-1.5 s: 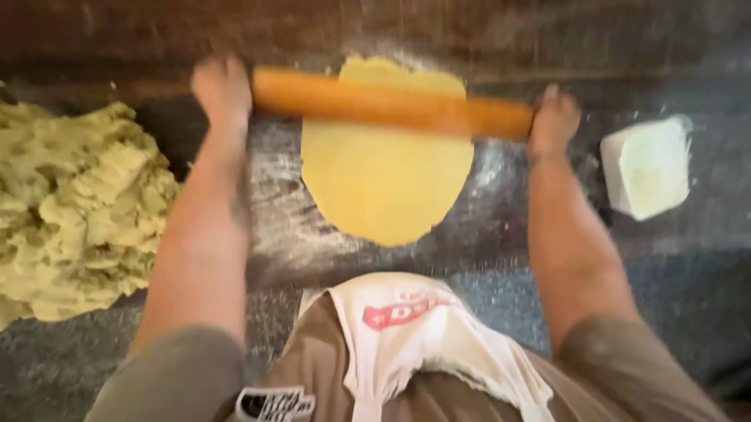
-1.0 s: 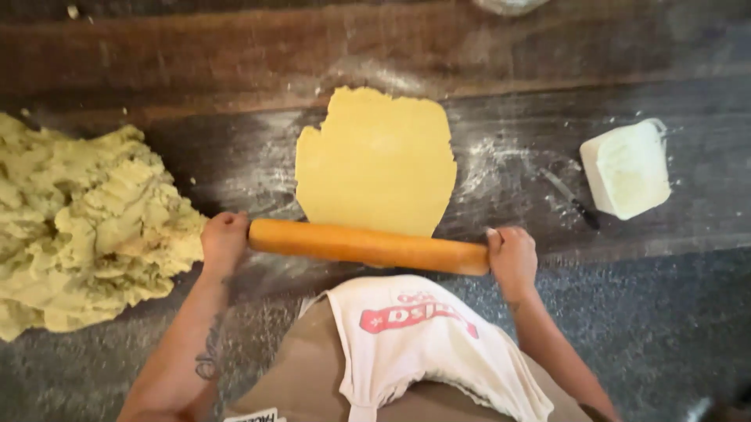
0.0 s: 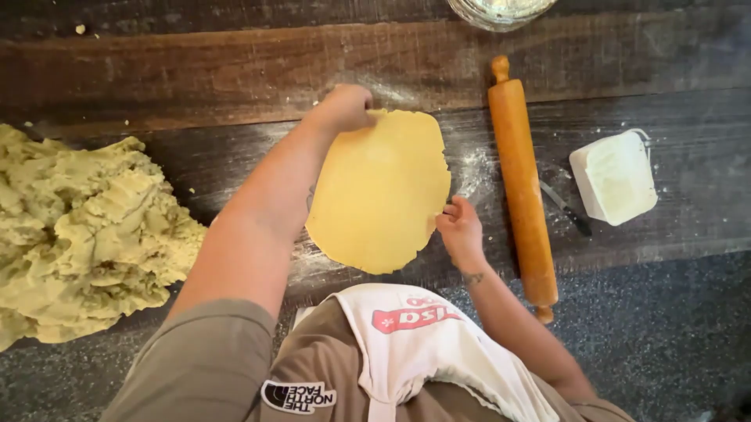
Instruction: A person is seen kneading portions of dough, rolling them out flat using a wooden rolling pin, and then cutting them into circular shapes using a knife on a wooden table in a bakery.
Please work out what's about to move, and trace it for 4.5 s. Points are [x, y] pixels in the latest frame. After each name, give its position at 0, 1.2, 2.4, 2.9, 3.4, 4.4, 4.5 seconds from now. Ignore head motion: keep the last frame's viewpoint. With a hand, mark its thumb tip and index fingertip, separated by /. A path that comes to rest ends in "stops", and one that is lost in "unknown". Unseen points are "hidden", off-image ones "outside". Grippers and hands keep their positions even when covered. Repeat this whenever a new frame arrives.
wooden rolling pin: [522, 191] [522, 191] [343, 204] [351, 112] [355, 115] [346, 98] [344, 105]
flat round dough sheet: [378, 191] [362, 171] stops
left hand: [375, 119]/[370, 112] [309, 200]/[305, 197] [227, 196]/[232, 202] [222, 93]/[218, 107] [224, 112]/[223, 124] [205, 95]/[210, 113] [203, 103]/[209, 124]
right hand: [442, 219]/[454, 199] [430, 158]/[432, 154] [443, 186]/[450, 189] [489, 80]/[488, 101] [484, 89]/[485, 97] [470, 56]/[476, 72] [470, 65]/[474, 82]

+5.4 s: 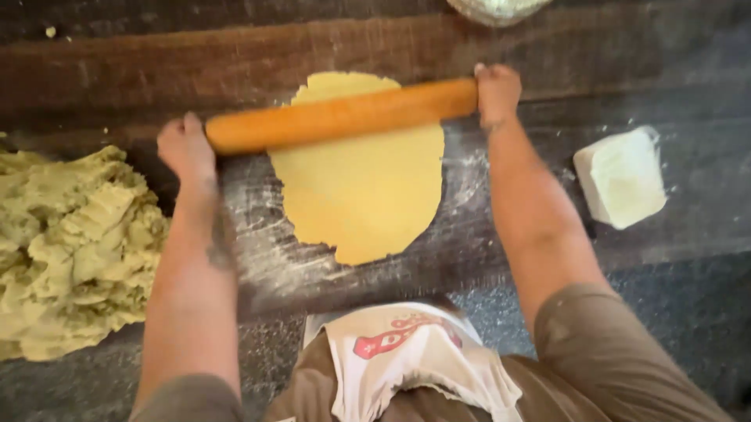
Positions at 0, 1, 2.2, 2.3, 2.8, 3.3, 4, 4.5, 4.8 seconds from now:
wooden rolling pin: [343, 115] [504, 173] [512, 179] [512, 179] [512, 179] [436, 178] [353, 153] [351, 105] [357, 194]
flat round dough sheet: [358, 168] [358, 168] [353, 181] [348, 197] [346, 182] stops
left hand: [195, 121]/[196, 137] [389, 243]/[389, 197] [286, 176]/[280, 180] [279, 213]/[279, 217] [290, 213]/[293, 211] [285, 239]/[287, 241] [201, 131]/[207, 150] [198, 81]/[200, 101] [215, 180]/[217, 200]
right hand: [477, 71]/[479, 82] [492, 199]/[510, 173] [418, 225]/[420, 215] [422, 220]/[421, 217] [452, 178]/[457, 165] [431, 213]/[444, 175] [506, 116]/[496, 133] [489, 74]/[488, 88] [493, 160]/[491, 171]

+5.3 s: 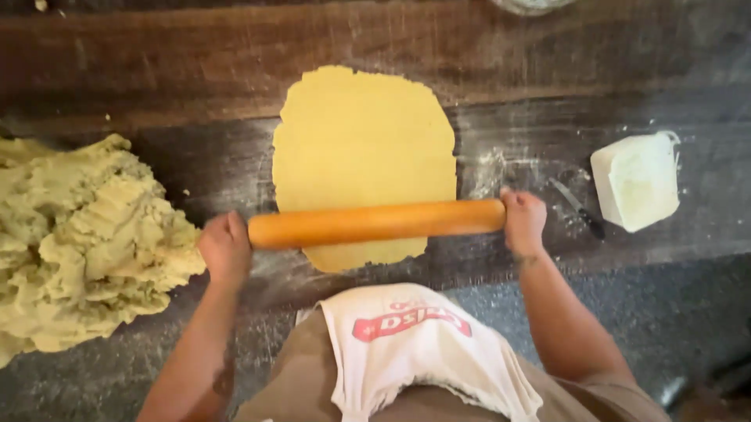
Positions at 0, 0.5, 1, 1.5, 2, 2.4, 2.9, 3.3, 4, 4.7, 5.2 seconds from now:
wooden rolling pin: [375, 223] [375, 214] [464, 181] [537, 170] stops
flat round dough sheet: [364, 168] [364, 168] [364, 168] [369, 175] [365, 178] [365, 179] [354, 178] [354, 178] [353, 183] [355, 177] [356, 178]
left hand: [234, 208]/[239, 226] [227, 190]/[233, 209] [317, 94]/[321, 88] [330, 90]/[315, 74] [331, 124]/[324, 118] [316, 135]/[309, 136] [279, 227]/[280, 221] [283, 190]/[285, 185] [291, 217]/[292, 206] [276, 213]/[270, 205] [367, 88]/[376, 87]
right hand: [507, 187]/[507, 199] [506, 184]/[506, 202] [459, 210]/[469, 171] [473, 197]/[494, 175] [447, 213]/[452, 214] [431, 200]/[433, 194] [434, 132]/[445, 120] [439, 180]/[445, 174] [432, 218]/[433, 208] [406, 208]/[420, 161] [378, 168]/[393, 118]

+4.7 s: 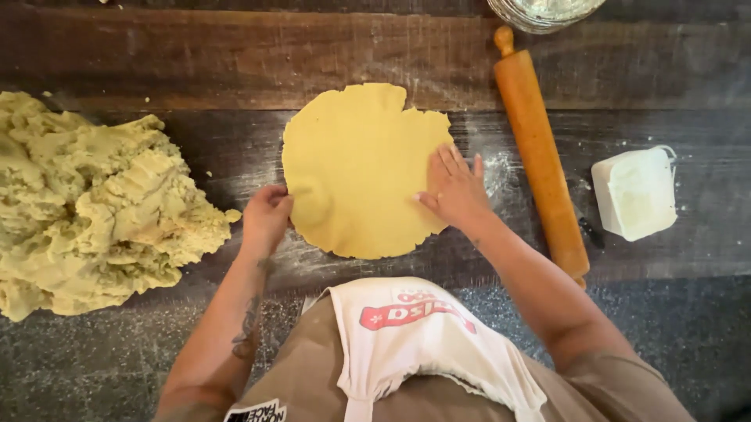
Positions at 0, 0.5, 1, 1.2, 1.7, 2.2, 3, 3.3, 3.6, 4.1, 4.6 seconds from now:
wooden rolling pin: [541, 162] [541, 162] [541, 162] [541, 162] [541, 162] [520, 170] [387, 173] [380, 125] [396, 236] [380, 143] [397, 238]
left hand: [292, 197]/[287, 190] [384, 86]/[393, 86] [396, 113]/[407, 104] [395, 124]/[406, 106] [394, 178]/[389, 136] [357, 219]/[349, 189] [251, 155]/[253, 170] [242, 114]/[243, 131] [267, 231]/[268, 241] [240, 141]/[241, 155] [272, 213]/[275, 222]
right hand: [416, 198]/[430, 155] [391, 159]/[407, 113] [387, 165]/[404, 114] [388, 164]/[405, 115] [403, 172]/[426, 127] [502, 186]/[522, 151] [518, 154]/[514, 159] [507, 94]/[508, 105] [513, 201]/[513, 208] [506, 112]/[509, 131] [470, 242]/[474, 224]

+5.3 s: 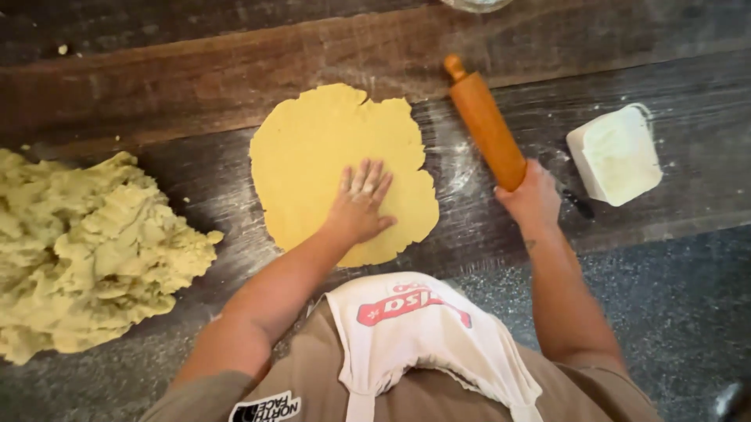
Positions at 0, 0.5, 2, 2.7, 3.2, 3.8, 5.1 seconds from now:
flat round dough sheet: [343, 175] [343, 173] [330, 193] [331, 189] [302, 187] [286, 200] [269, 196]
round foil pie pan: [475, 2] [475, 2] [475, 2] [475, 2] [475, 2] outside [392, 160]
left hand: [396, 221]/[389, 176] [268, 164]/[253, 140] [270, 224]/[270, 223] [304, 189]/[303, 162] [295, 118]/[311, 112] [241, 128]/[255, 128] [251, 172]/[247, 181]
right hand: [497, 190]/[522, 162] [439, 219]/[450, 200] [402, 171]/[395, 177] [397, 208]/[392, 184] [350, 101]/[350, 77] outside [354, 172]/[368, 129]

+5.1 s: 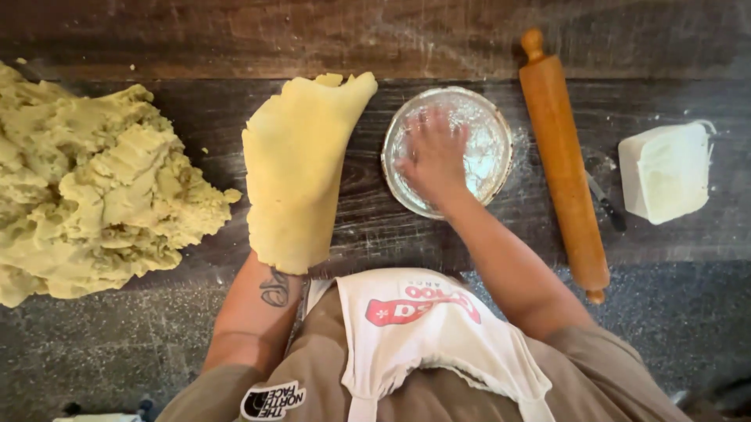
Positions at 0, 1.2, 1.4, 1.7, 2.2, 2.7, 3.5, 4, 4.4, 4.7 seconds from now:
flat round dough sheet: [298, 170] [288, 174] [370, 159] [381, 165] [378, 166] [376, 166] [372, 169] [366, 157] [361, 150] [360, 151]
round foil pie pan: [447, 152] [363, 176] hidden hidden hidden hidden hidden hidden hidden hidden
left hand: [285, 143]/[277, 150] [322, 100]/[296, 100] [438, 166]/[427, 123] [314, 168]/[303, 147] [299, 153]/[290, 148] [301, 152]/[293, 145] [269, 136]/[294, 130] [253, 105]/[301, 110] [246, 87]/[307, 95] [259, 69]/[313, 83]
right hand: [400, 159]/[422, 113] [425, 162]/[408, 142] [438, 136]/[401, 136] [473, 135]/[432, 138] [338, 183]/[342, 145] [324, 182]/[328, 137] [324, 191]/[320, 151] [321, 194]/[317, 147] [320, 172]/[323, 125] [329, 198]/[309, 162]

